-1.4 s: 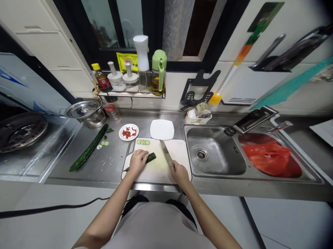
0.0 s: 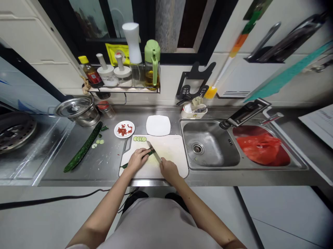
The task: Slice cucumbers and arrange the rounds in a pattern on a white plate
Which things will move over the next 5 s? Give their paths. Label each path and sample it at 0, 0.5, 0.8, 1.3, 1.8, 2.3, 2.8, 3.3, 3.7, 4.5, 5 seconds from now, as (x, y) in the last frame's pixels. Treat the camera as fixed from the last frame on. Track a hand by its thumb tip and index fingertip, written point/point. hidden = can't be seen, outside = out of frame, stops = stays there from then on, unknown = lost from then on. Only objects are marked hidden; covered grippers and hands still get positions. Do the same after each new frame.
kitchen knife with black handle: (157, 156) (156, 156) (157, 157) (160, 162) (157, 158) (159, 162) (157, 159) (157, 160) (157, 158) (159, 163) (155, 156)
right hand: (162, 162)/(161, 162) (161, 163)/(161, 163) (163, 164)/(161, 164) (166, 169)/(164, 168) (163, 166)/(161, 165) (166, 169)/(163, 168) (163, 165)/(161, 165) (163, 166)/(161, 166) (162, 165)/(160, 165) (166, 172)/(163, 170) (161, 164)/(159, 163)

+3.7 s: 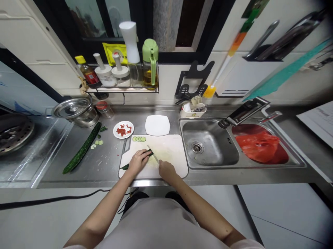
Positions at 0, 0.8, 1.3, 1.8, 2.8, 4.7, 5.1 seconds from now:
kitchen knife with black handle: (156, 158) (159, 163) (155, 156) (156, 157) (153, 152) (167, 158) (171, 158)
left hand: (148, 156)/(152, 152) (148, 156)/(152, 152) (148, 156)/(152, 152) (148, 156)/(151, 152) (148, 156)/(151, 152) (145, 142)/(144, 140) (145, 139)/(145, 137)
right hand: (162, 165)/(160, 165) (166, 172)/(163, 170) (160, 164)/(159, 163) (162, 165)/(160, 164) (159, 160)/(158, 159) (176, 167)/(175, 158) (179, 167)/(178, 158)

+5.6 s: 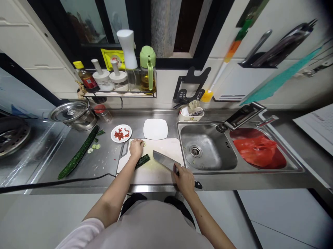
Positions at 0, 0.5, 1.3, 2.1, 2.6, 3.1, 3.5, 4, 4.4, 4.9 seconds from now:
kitchen knife with black handle: (168, 163) (167, 162) (162, 157) (154, 159) (153, 160) (153, 161) (156, 166) (155, 164) (152, 160) (154, 164)
left hand: (143, 142)/(144, 142) (140, 140)/(141, 140) (142, 157)/(143, 156) (146, 159)/(148, 156) stops
right hand: (176, 172)/(175, 164) (175, 171)/(174, 165) (166, 165)/(166, 167) (158, 166)/(159, 167) (157, 166)/(157, 167) (157, 168)/(158, 168) (161, 174)/(160, 173) (161, 172)/(159, 171) (158, 168)/(156, 168) (159, 171)/(158, 171)

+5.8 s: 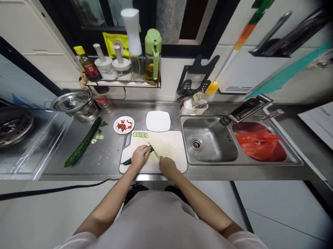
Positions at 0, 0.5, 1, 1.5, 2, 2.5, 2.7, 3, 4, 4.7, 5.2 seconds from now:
kitchen knife with black handle: (157, 154) (155, 153) (155, 152) (157, 155) (155, 152) (158, 155) (159, 155) (162, 153) (164, 157) (170, 154) (170, 154)
thin cucumber round: hidden hidden hidden hidden hidden hidden hidden hidden (154, 145) (149, 135) (150, 135)
left hand: (149, 150)/(152, 148) (149, 150)/(152, 148) (150, 150)/(152, 148) (150, 150)/(152, 148) (150, 150)/(152, 148) (150, 150)/(152, 148) (150, 150)/(151, 148) (149, 150)/(150, 149) (151, 144)/(151, 143) (146, 134)/(147, 132) (147, 134)/(148, 134)
right hand: (162, 161)/(160, 161) (161, 160)/(159, 160) (160, 160)/(158, 159) (163, 163)/(161, 163) (161, 159)/(159, 158) (163, 161)/(162, 161) (164, 161)/(164, 161) (166, 159)/(165, 155) (170, 166)/(170, 155) (176, 164)/(176, 155) (175, 163)/(176, 154)

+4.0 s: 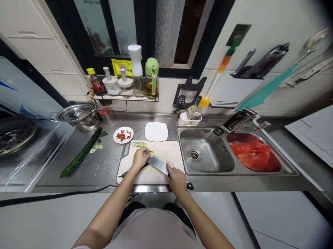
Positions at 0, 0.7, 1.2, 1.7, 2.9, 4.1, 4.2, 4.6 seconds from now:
kitchen knife with black handle: (161, 166) (168, 164) (168, 163) (167, 162) (161, 160) (154, 161) stops
thin cucumber round: (151, 154) (147, 144) stops
left hand: (149, 153)/(149, 152) (144, 144)/(146, 142) (145, 144)/(146, 144) (146, 143)/(147, 144) (147, 160)/(148, 159) stops
right hand: (168, 175)/(167, 164) (173, 174)/(173, 164) (172, 173)/(173, 164) (172, 172)/(172, 164) (165, 167)/(165, 166) (158, 168)/(158, 168) stops

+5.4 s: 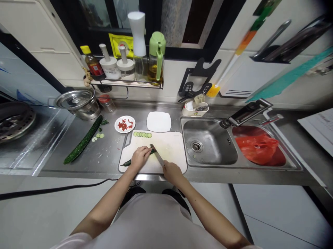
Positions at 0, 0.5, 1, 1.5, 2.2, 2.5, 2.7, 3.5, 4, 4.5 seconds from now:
kitchen knife with black handle: (160, 158) (158, 156) (153, 150) (159, 159) (154, 152) (152, 149) (152, 149) (157, 155) (153, 150) (153, 150)
right hand: (165, 166)/(164, 165) (163, 162)/(161, 161) (158, 156)/(157, 156) (165, 167)/(163, 166) (159, 158)/(157, 158) (158, 156)/(156, 155) (157, 155)/(155, 153) (162, 163)/(160, 161) (159, 157)/(157, 156) (159, 158)/(157, 156)

